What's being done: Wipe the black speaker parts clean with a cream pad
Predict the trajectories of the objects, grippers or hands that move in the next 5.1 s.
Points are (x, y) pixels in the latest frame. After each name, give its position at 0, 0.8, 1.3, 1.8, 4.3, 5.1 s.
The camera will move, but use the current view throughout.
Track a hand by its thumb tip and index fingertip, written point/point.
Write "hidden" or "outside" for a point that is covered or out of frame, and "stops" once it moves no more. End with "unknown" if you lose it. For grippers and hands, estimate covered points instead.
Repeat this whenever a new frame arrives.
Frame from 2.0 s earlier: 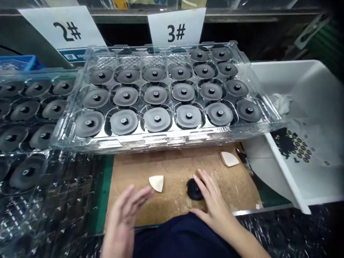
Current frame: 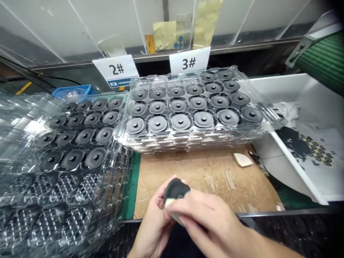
black speaker part: (177, 194) (177, 198) (177, 201) (167, 192) (181, 213) (179, 208)
cream wedge-shaped pad: (172, 208) (213, 183) (190, 172) (184, 181) (184, 199) (204, 244)
right hand: (181, 208)/(165, 201) (208, 202)/(190, 208) (191, 167)/(184, 164) (186, 184)/(182, 173) (198, 222)/(181, 208) (196, 233)/(180, 228)

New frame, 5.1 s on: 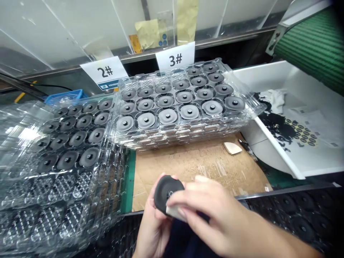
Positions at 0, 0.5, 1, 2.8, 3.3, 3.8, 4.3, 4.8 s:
black speaker part: (169, 195) (173, 202) hidden (181, 205) (179, 195) (177, 189) (176, 182) (169, 188)
cream wedge-shaped pad: (175, 212) (171, 186) (168, 167) (200, 180) (178, 228) (190, 203) (201, 172) (160, 197)
left hand: (171, 202)/(167, 178) (170, 206)/(174, 180) unknown
right hand: (174, 208)/(160, 205) (184, 203)/(169, 199) (174, 174)/(163, 170) (204, 179)/(195, 174) (199, 237)/(191, 239) (202, 235)/(186, 232) (201, 175)/(192, 165) (175, 204)/(157, 200)

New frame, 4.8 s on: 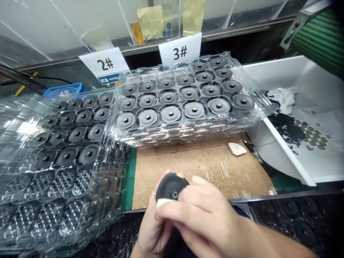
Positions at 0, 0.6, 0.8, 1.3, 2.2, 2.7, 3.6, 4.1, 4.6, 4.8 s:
black speaker part: (173, 191) (170, 192) (168, 194) (169, 193) (166, 185) (165, 182) (173, 193) (178, 200) (173, 192) (172, 203)
cream wedge-shaped pad: (164, 204) (210, 192) (181, 204) (206, 195) (169, 196) (196, 205) (157, 205) (202, 203) (162, 212) (182, 155)
left hand: (172, 191)/(171, 176) (167, 206)/(163, 173) (158, 209)/(161, 173) (164, 218)/(161, 172) (166, 209)/(156, 174) (168, 207)/(154, 170) unknown
right hand: (181, 214)/(161, 208) (211, 194)/(200, 184) (202, 217)/(183, 206) (206, 195)/(197, 187) (189, 214)/(169, 210) (204, 206)/(189, 203) (183, 227)/(162, 208) (204, 204)/(188, 198) (172, 227)/(160, 220) (183, 154)/(175, 151)

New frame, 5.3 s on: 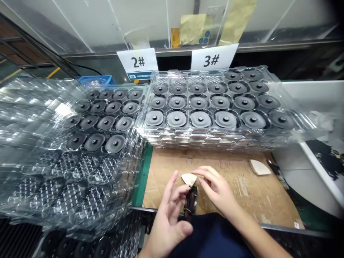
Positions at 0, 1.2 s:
black speaker part: (190, 203) (222, 247)
cream wedge-shaped pad: (189, 179) (200, 184)
left hand: (188, 223)/(176, 175) outside/(210, 190)
right hand: (201, 177)/(192, 175) outside/(237, 253)

